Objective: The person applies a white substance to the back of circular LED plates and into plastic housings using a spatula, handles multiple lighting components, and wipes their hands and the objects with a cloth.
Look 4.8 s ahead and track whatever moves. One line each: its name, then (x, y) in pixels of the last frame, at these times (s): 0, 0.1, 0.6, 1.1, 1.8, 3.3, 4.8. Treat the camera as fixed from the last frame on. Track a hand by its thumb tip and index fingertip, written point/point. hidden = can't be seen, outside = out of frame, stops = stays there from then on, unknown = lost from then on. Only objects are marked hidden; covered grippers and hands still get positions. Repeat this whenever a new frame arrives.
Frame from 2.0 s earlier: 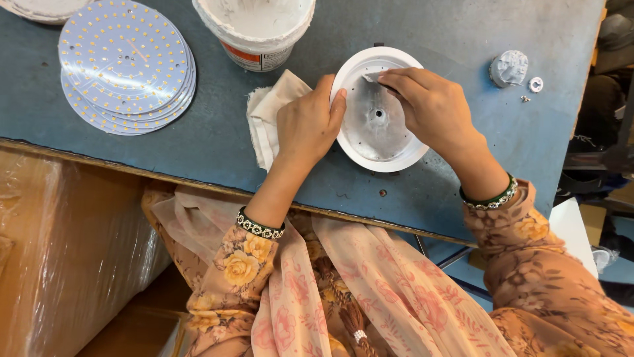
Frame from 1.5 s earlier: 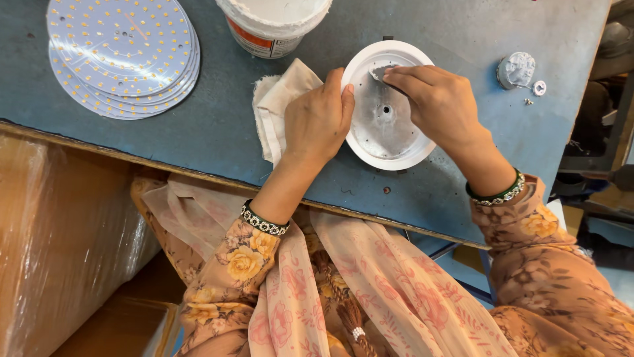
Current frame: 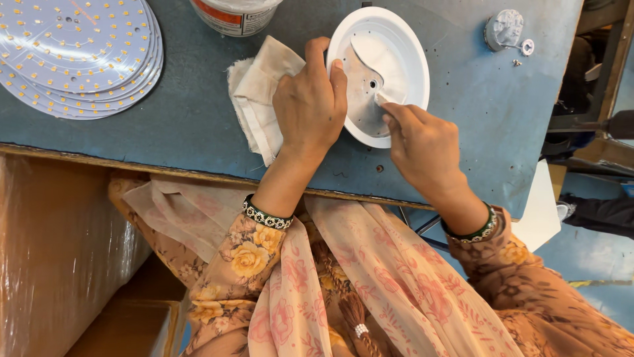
metal spatula with dark handle: (386, 105) (381, 106) (396, 74) (363, 53) (371, 115) (386, 38) (380, 106)
left hand: (337, 63)/(329, 46) (339, 62)/(329, 46) (340, 62)/(332, 45) (337, 58)/(330, 44) (326, 56)/(321, 43) (331, 54)/(324, 42) (324, 57)/(319, 45)
right hand: (388, 116)/(384, 104) (381, 117)/(376, 104) (392, 76)/(388, 64) (364, 52)/(359, 45) (395, 128)/(365, 126) (391, 40)/(385, 30) (401, 106)/(381, 102)

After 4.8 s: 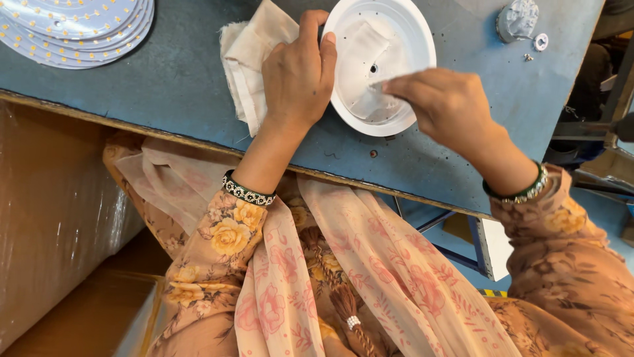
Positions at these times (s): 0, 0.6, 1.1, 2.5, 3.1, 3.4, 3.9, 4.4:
white round plastic housing: (378, 63) (381, 34) (384, 51) (392, 60) stops
metal spatula with dark handle: (384, 91) (455, 50) (411, 32) (407, 98) (368, 46) (369, 108) (381, 43) (384, 70)
folded off-white cloth: (255, 61) (256, 94) (258, 74) stops
left hand: (330, 34)/(327, 21) (338, 70)/(316, 72) (335, 40)/(323, 17) (352, 43)/(337, 20) (352, 29)/(339, 19) stops
right hand: (406, 94)/(386, 87) (452, 47)/(456, 33) (428, 34)/(417, 29) (416, 104)/(403, 98) (377, 56)/(371, 48) (387, 112)/(366, 104) (398, 46)/(387, 42) (393, 71)/(383, 69)

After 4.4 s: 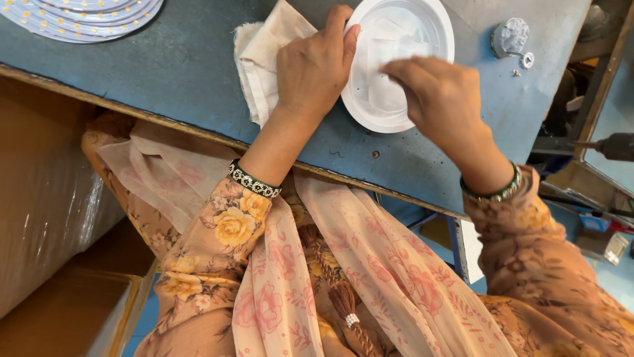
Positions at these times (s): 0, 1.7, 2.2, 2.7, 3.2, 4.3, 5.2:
metal spatula with dark handle: (388, 73) (418, 54) (411, 61) (414, 52) (416, 59) (278, 74) (246, 108)
circular LED plate: (79, 2) outside outside (62, 44) (246, 118) (224, 134) (218, 133)
left hand: (359, 27)/(345, 15) outside (200, 26)/outside outside (267, 174)/(262, 93) (215, 241)/(210, 73) (228, 237)/(190, 69)
right hand: (396, 75)/(387, 72) (416, 57)/(423, 51) (408, 64)/(413, 59) (412, 56)/(420, 46) (412, 61)/(419, 53) (274, 76)/(268, 51) (245, 113)/(230, 91)

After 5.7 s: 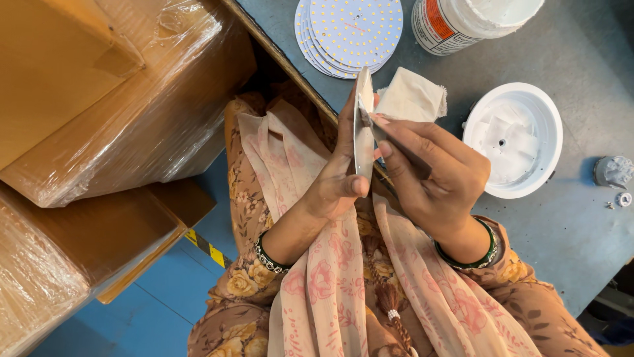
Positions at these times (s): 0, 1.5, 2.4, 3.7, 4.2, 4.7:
metal spatula with dark handle: (388, 138) (382, 169) (410, 125) (403, 124) stops
circular LED plate: (364, 133) (304, 110) (354, 146) stops
left hand: (357, 188)/(357, 84) (248, 134)/(316, 80) (335, 223)/(348, 100) (343, 224)/(350, 105) (344, 221)/(347, 104) (346, 229)/(353, 104)
right hand: (384, 140)/(386, 119) (398, 171)/(398, 168) (416, 124)/(421, 113) (411, 122)/(411, 110) (414, 124)/(413, 115) (412, 130)/(415, 117)

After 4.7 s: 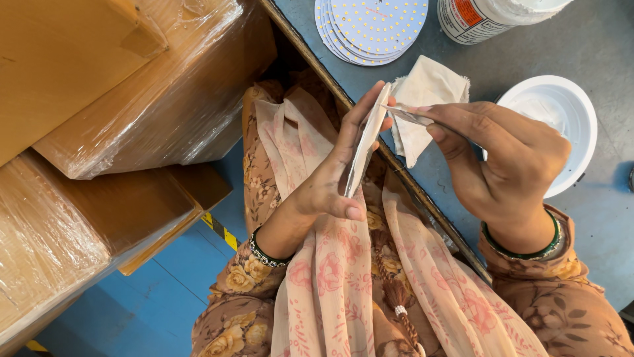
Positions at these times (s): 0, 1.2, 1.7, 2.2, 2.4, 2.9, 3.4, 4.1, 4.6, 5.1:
metal spatula with dark handle: (421, 118) (437, 124) (430, 135) (398, 139) (394, 137) (422, 134) (408, 143) (448, 126) (427, 144) (440, 142)
circular LED plate: (368, 141) (358, 148) (356, 150) (364, 148) (364, 148) (359, 146) (362, 156) (366, 162) stops
left hand: (354, 218)/(370, 93) (336, 216)/(366, 97) (330, 220)/(364, 101) (358, 223)/(361, 102) (364, 226)/(358, 102) (362, 225)/(355, 101) (343, 215)/(372, 99) (344, 235)/(373, 116) stops
right hand: (429, 120)/(433, 106) (446, 122)/(449, 109) (437, 132)/(439, 119) (414, 148)/(412, 132) (409, 147)/(406, 130) (424, 132)/(428, 119) (424, 149)/(425, 137) (455, 131)/(461, 122) (433, 141)/(437, 132) (448, 141)/(452, 134)

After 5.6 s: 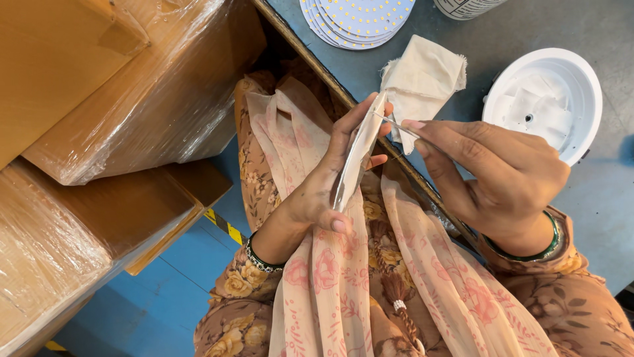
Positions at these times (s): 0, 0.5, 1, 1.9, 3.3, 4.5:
metal spatula with dark handle: (414, 135) (441, 131) (422, 130) (525, 138) (442, 136) (485, 143)
circular LED plate: (360, 152) (359, 151) (359, 152) (348, 175) (378, 161) (374, 148)
left hand: (339, 232)/(364, 103) (339, 229)/(362, 102) (333, 229)/(366, 99) (265, 221)/(402, 116) (388, 246)/(382, 117) (407, 223)/(377, 115)
right hand: (432, 138)/(431, 128) (445, 127)/(452, 119) (427, 128)/(435, 119) (539, 138)/(546, 131) (452, 134)/(458, 128) (495, 129)/(505, 120)

